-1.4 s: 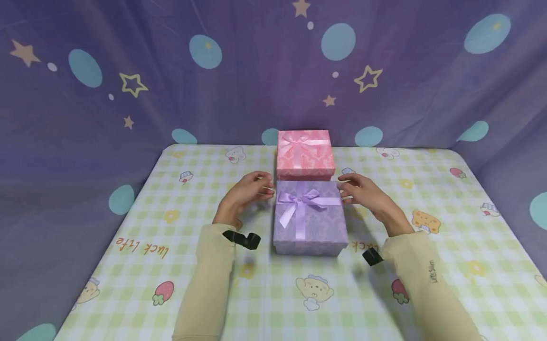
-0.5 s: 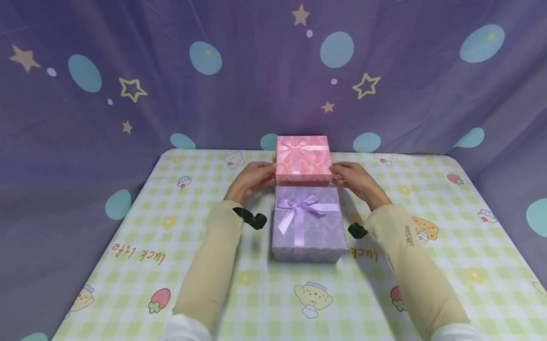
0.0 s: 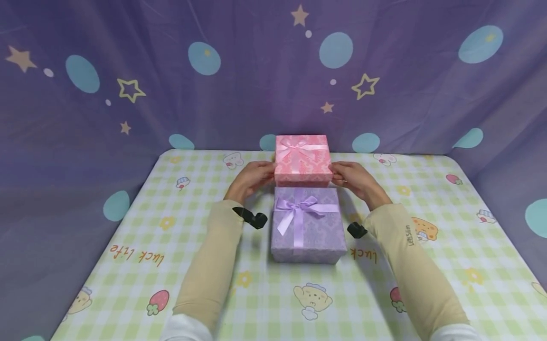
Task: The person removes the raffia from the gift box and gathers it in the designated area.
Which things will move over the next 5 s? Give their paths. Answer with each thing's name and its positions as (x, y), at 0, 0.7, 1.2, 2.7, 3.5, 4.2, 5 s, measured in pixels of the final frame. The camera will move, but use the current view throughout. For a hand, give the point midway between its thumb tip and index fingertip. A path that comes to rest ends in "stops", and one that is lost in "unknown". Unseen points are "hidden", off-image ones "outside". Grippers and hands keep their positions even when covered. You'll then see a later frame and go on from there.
pink gift box lid: (303, 156) (303, 152) (303, 140) (299, 155) (276, 155) (237, 161) (216, 177)
left hand: (271, 165) (271, 160) (268, 153) (263, 140) (239, 143) (202, 152) (183, 170)
right hand: (323, 166) (324, 162) (327, 153) (327, 146) (305, 145) (260, 157) (233, 174)

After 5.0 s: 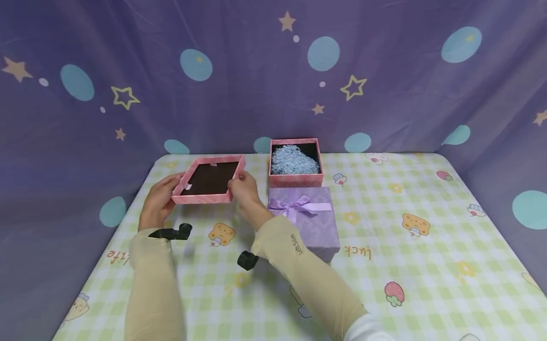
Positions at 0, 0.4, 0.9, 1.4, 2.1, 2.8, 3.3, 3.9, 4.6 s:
pink gift box lid: (209, 179) (205, 184) stops
clump of light blue raffia: (294, 161) (294, 161) (294, 161) (294, 161) (294, 161) (294, 161) (285, 158) (286, 158) (294, 142)
left hand: (178, 174) (172, 180) (173, 186) (164, 176) (219, 150) (264, 164) stops
right hand: (227, 176) (223, 180) (221, 184) (222, 170) (262, 132) (286, 148) (280, 159) (283, 158) (297, 131)

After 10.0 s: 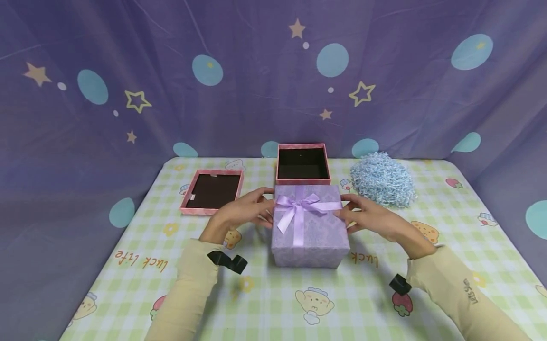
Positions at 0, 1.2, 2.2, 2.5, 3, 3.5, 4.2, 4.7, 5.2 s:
purple gift box lid: (309, 219) (311, 172) (294, 179) (278, 186) (250, 199) (226, 208) (202, 227) (196, 247) (194, 251)
left hand: (271, 197) (266, 169) (253, 172) (238, 176) (211, 187) (187, 197) (164, 217) (160, 238) (157, 242)
right hand: (330, 204) (341, 172) (327, 177) (309, 183) (279, 195) (253, 208) (225, 232) (216, 251) (210, 260)

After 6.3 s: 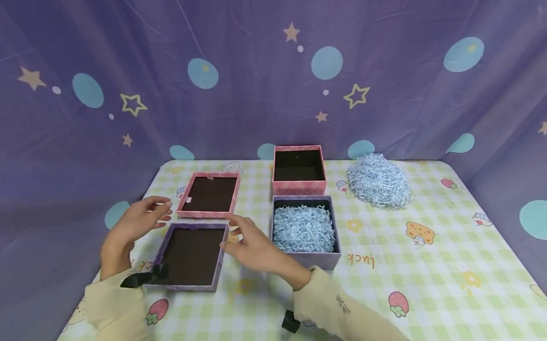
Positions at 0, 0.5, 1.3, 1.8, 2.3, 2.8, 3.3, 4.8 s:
clump of light blue raffia: (303, 229) (303, 229) (303, 229) (288, 231) (291, 232) (297, 228) (307, 211) (408, 237)
left hand: (166, 202) (210, 187) (266, 202) (269, 206) stops
right hand: (217, 228) (257, 203) (290, 216) (282, 224) (285, 224) (294, 207) (313, 189) (403, 218)

